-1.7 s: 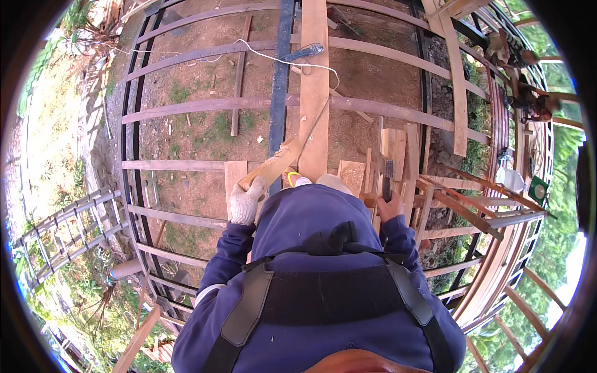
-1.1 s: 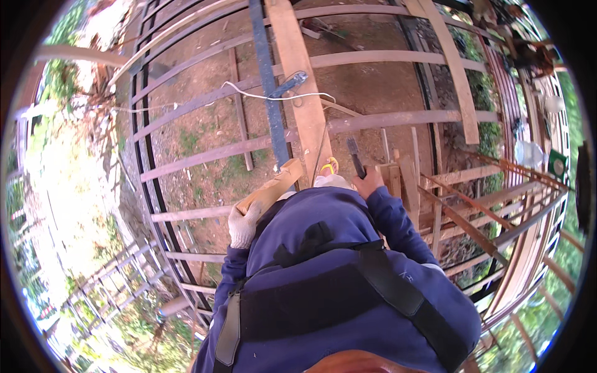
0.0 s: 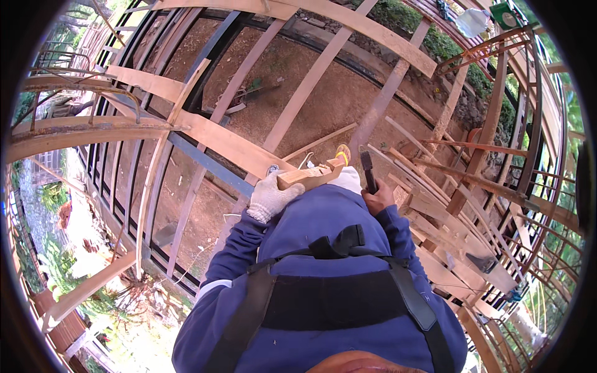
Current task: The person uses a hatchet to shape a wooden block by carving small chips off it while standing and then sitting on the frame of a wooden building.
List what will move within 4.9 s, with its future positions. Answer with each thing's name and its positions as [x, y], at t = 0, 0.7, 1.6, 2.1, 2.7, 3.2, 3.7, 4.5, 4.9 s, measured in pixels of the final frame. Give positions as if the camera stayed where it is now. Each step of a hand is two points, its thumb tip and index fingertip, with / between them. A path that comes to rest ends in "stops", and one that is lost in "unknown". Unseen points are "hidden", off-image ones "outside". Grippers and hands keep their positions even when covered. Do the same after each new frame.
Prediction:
carved wooden block: [310, 175] [292, 98] [284, 19] [335, 17] [355, 74] [366, 99] [401, 100] [411, 67] [410, 63]
hatchet with dark handle: [368, 171] [314, 82] [295, 22] [347, 34] [359, 88] [365, 107] [403, 105] [408, 69] [408, 62]
left hand: [302, 188]/[285, 175] [280, 106]/[274, 98] [276, 10]/[282, 9] [328, 2]/[337, 5] [353, 4]/[348, 2] [369, 24]/[365, 19] unknown
right hand: [363, 189]/[367, 186] [315, 101]/[326, 92] [293, 35]/[302, 33] [335, 37]/[345, 43] [343, 71]/[342, 82] [359, 100]/[361, 109] [394, 98]/[396, 105] [399, 65]/[403, 70] [399, 62]/[407, 62]

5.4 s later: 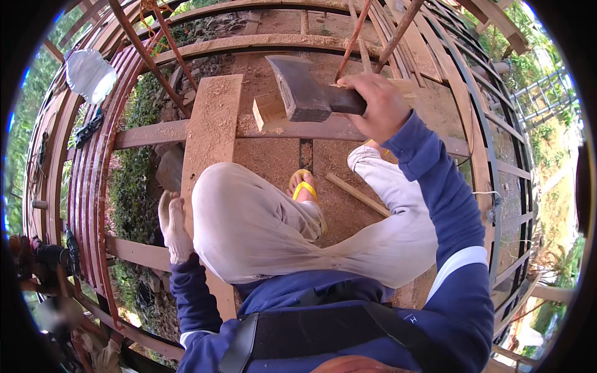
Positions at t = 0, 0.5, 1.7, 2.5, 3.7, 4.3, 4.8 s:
carved wooden block: [280, 110] [320, 86] [244, 115] [235, 120] [237, 116] [244, 111] [249, 114]
hatchet with dark handle: [317, 95] [360, 82] [275, 133] [280, 127] [277, 125] [284, 122] [331, 105]
left hand: [183, 205]/[172, 192] [317, 99]/[299, 69] [245, 131]/[225, 123] [241, 127]/[219, 117] [243, 121]/[224, 113] [251, 124]/[231, 114] [249, 127]/[229, 117]
right hand: [351, 107]/[346, 84] [346, 114]/[361, 107] [277, 150]/[281, 146] [277, 150]/[282, 149] [276, 143]/[281, 142] [284, 138]/[290, 137] [285, 114]/[288, 117]

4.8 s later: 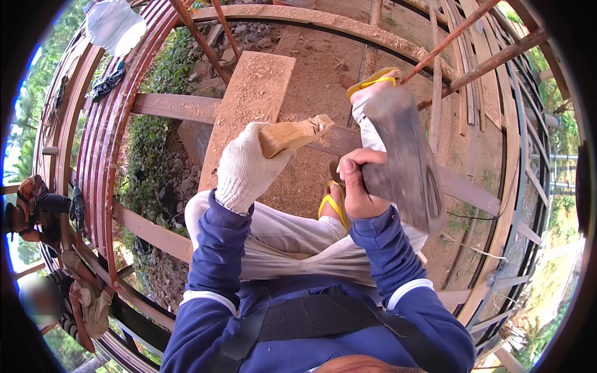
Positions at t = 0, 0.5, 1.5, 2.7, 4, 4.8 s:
carved wooden block: [294, 135] [295, 133] [288, 138] [280, 134] [295, 138] [312, 177]
hatchet with dark handle: [399, 168] [354, 130] [323, 144] [339, 135] [323, 140] [372, 167]
left hand: [290, 153]/[267, 131] [289, 152]/[266, 130] [283, 157]/[260, 136] [254, 146]/[249, 140] [290, 151]/[262, 137] [287, 222]/[299, 199]
right hand: [341, 156]/[343, 161] [332, 158]/[336, 160] [317, 164]/[322, 165] [328, 155]/[333, 155] [320, 159]/[325, 157] [350, 179]/[353, 181]

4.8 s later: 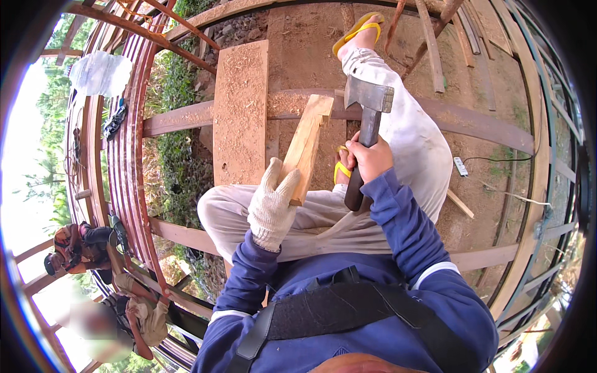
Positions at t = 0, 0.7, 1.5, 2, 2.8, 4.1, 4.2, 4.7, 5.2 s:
carved wooden block: [306, 147] [273, 136] [278, 120] [274, 122] [270, 128] [270, 124] [276, 122] [269, 128] [275, 126]
hatchet with dark handle: [368, 121] [350, 136] [332, 121] [445, 179] [328, 120] [328, 117] [343, 104] [329, 120] [328, 127]
left hand: [292, 198]/[295, 173] [250, 169]/[247, 143] [259, 139]/[256, 123] [259, 139]/[254, 126] [253, 145]/[251, 124] [254, 145]/[250, 125] [257, 144]/[252, 123] [256, 148]/[252, 125] [262, 148]/[259, 126]
right hand: [348, 140]/[352, 142] [323, 162]/[328, 164] [329, 151]/[335, 152] [337, 153]/[343, 139] [321, 160]/[327, 162] [318, 148]/[325, 149] [323, 143]/[329, 143] [322, 148]/[328, 148] [326, 154]/[332, 154]

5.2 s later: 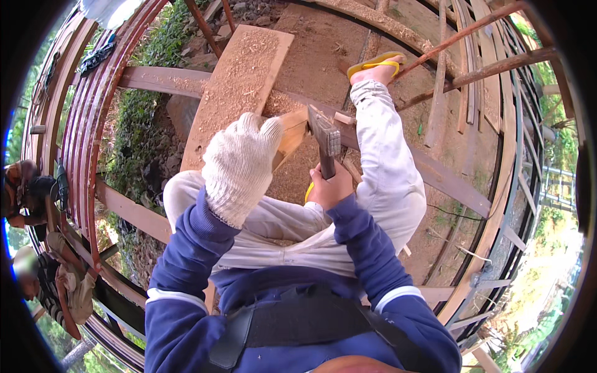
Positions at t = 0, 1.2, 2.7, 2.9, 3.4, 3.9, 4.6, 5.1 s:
hatchet with dark handle: [326, 145] [340, 161] [336, 143] [330, 154] [311, 146] [311, 138] [305, 149] [351, 143]
left hand: [268, 149]/[276, 126] [274, 166]/[276, 141] [263, 158]/[269, 136] [270, 157]/[275, 135] [267, 154]/[275, 132] [264, 154]/[272, 131] [260, 151]/[273, 131] [257, 157]/[245, 130]
right hand: [315, 171]/[320, 173] [323, 174]/[327, 175] [314, 166]/[317, 169] [316, 169]/[321, 164] [311, 168]/[316, 161] [310, 165]/[313, 162] [307, 170]/[311, 164] [324, 159]/[325, 162]

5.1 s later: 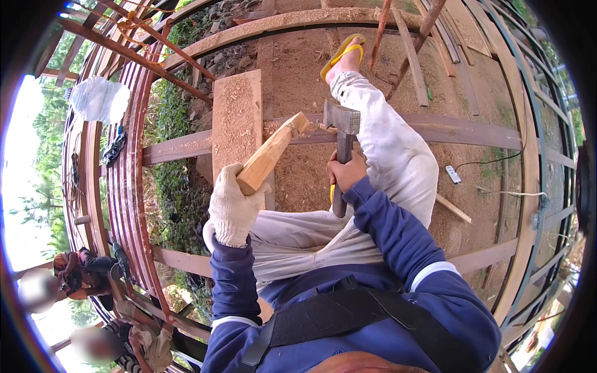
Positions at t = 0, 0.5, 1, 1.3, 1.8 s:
carved wooden block: [271, 154] [258, 157] [272, 161] [278, 165] [279, 168]
hatchet with dark handle: [343, 138] [317, 149] [330, 118] [327, 108] [333, 101]
left hand: [259, 184]/[241, 167] [255, 185]/[235, 175] [278, 195]/[253, 173] [293, 200]/[270, 173] [290, 195]/[271, 175]
right hand: [326, 163]/[328, 164] [314, 172]/[317, 166] [315, 139]/[323, 139] [313, 123]/[325, 125] [315, 110]/[322, 115]

